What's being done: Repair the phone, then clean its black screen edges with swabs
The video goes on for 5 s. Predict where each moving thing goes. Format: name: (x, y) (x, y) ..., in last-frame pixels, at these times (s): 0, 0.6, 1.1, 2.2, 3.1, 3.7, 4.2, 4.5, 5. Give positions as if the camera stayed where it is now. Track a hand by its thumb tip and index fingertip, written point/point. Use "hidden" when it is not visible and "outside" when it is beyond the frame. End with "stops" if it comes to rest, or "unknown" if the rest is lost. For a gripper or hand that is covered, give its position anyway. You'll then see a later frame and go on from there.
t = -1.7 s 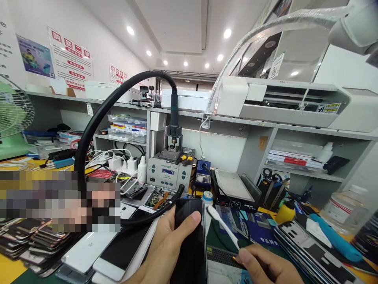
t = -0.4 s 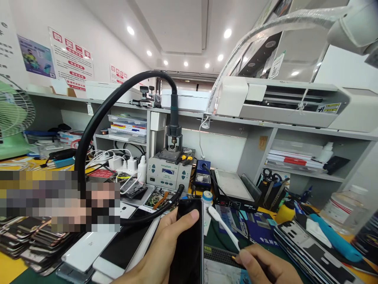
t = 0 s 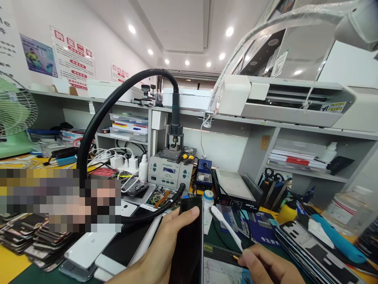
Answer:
black smartphone: (189, 243) (180, 244) (180, 238) (200, 259) (203, 255) (202, 254) (201, 255) (191, 251) (180, 227)
white and black toothbrush: hidden (241, 240) (239, 283) outside stops
left hand: (199, 206)/(204, 208) (194, 201)/(198, 216) (194, 198)/(192, 214) (209, 281)/(217, 250) (212, 272)/(216, 251) (215, 274)/(216, 251) (213, 270)/(215, 252) (211, 246)/(212, 237) (194, 200)/(201, 218)

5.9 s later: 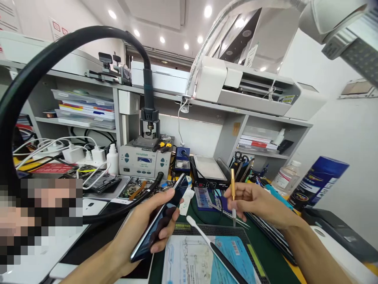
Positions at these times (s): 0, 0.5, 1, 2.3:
black smartphone: (161, 219) (155, 213) (155, 207) (162, 221)
white and black toothbrush: (214, 248) (215, 251) (198, 234) (208, 235)
gold-handled craft knife: (233, 194) (219, 217) (202, 256) (241, 174)
left hand: (174, 189)/(179, 211) (168, 183)/(176, 194) (165, 180)/(169, 194) (176, 190)/(182, 213)
right hand: (226, 203)/(224, 201) (233, 278)/(211, 223) outside/(202, 251) (239, 171)/(229, 190)

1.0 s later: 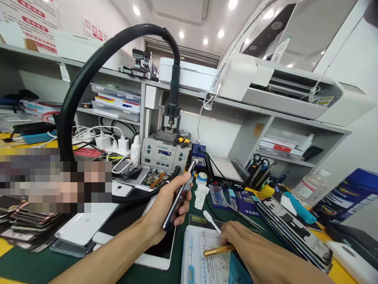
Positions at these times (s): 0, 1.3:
black smartphone: (179, 197) (186, 211)
white and black toothbrush: (217, 229) (232, 230)
gold-handled craft knife: (221, 249) (275, 175)
left hand: (190, 173)/(191, 187) (200, 184)/(203, 206)
right hand: outside/(219, 245) (269, 172)/(255, 190)

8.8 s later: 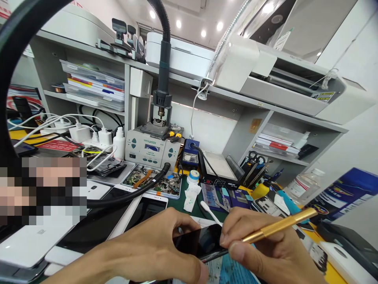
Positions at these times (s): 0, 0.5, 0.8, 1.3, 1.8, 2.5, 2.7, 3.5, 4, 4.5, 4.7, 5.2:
black smartphone: (190, 247) (189, 246) (189, 246) (183, 242) (176, 242) (178, 243) (177, 243) (179, 244) (179, 243) (178, 246) stops
gold-handled craft knife: (272, 229) (272, 231) (271, 230) (259, 219) (253, 218) (253, 221) (254, 222) (258, 221) (259, 219) (259, 227) (259, 229) (262, 233)
left hand: (208, 282)/(211, 252) (203, 283)/(204, 255) (204, 279)/(207, 256) (188, 275)/(203, 228) (192, 263)/(195, 243) (183, 266)/(203, 245) (183, 263)/(204, 246) (182, 264)/(205, 246) (182, 264)/(205, 245) (182, 267)/(203, 248) stops
right hand: (226, 247)/(224, 254) (227, 248)/(224, 251) (226, 246)/(222, 249) (215, 230)/(216, 244) (214, 224)/(210, 235) (213, 231)/(211, 241) (211, 234)/(209, 244) (218, 225)/(215, 239) (220, 224)/(217, 240) (214, 231)/(211, 242) (213, 235)/(209, 246) (209, 235)/(207, 252)

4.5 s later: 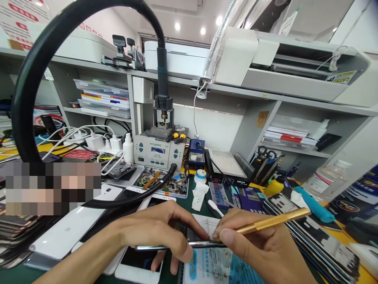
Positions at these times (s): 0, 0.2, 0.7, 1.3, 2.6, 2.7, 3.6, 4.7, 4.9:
gold-handled craft knife: (264, 225) (265, 227) (268, 231) (270, 231) (284, 246) (283, 243) (276, 231) (275, 242) (275, 237)
left hand: (188, 263)/(210, 246) (187, 262)/(210, 247) (189, 262)/(212, 248) (190, 265)/(212, 249) outside/(210, 246) outside/(210, 246) (189, 250)/(208, 241) (187, 255)/(208, 248) (187, 251)/(208, 245)
right hand: (217, 229)/(215, 240) (216, 233)/(214, 243) (213, 233)/(212, 250) (216, 234)/(216, 255) (224, 251)/(223, 268) (225, 249)/(223, 267) (218, 232)/(214, 245) (211, 243)/(203, 241) (215, 237)/(208, 245)

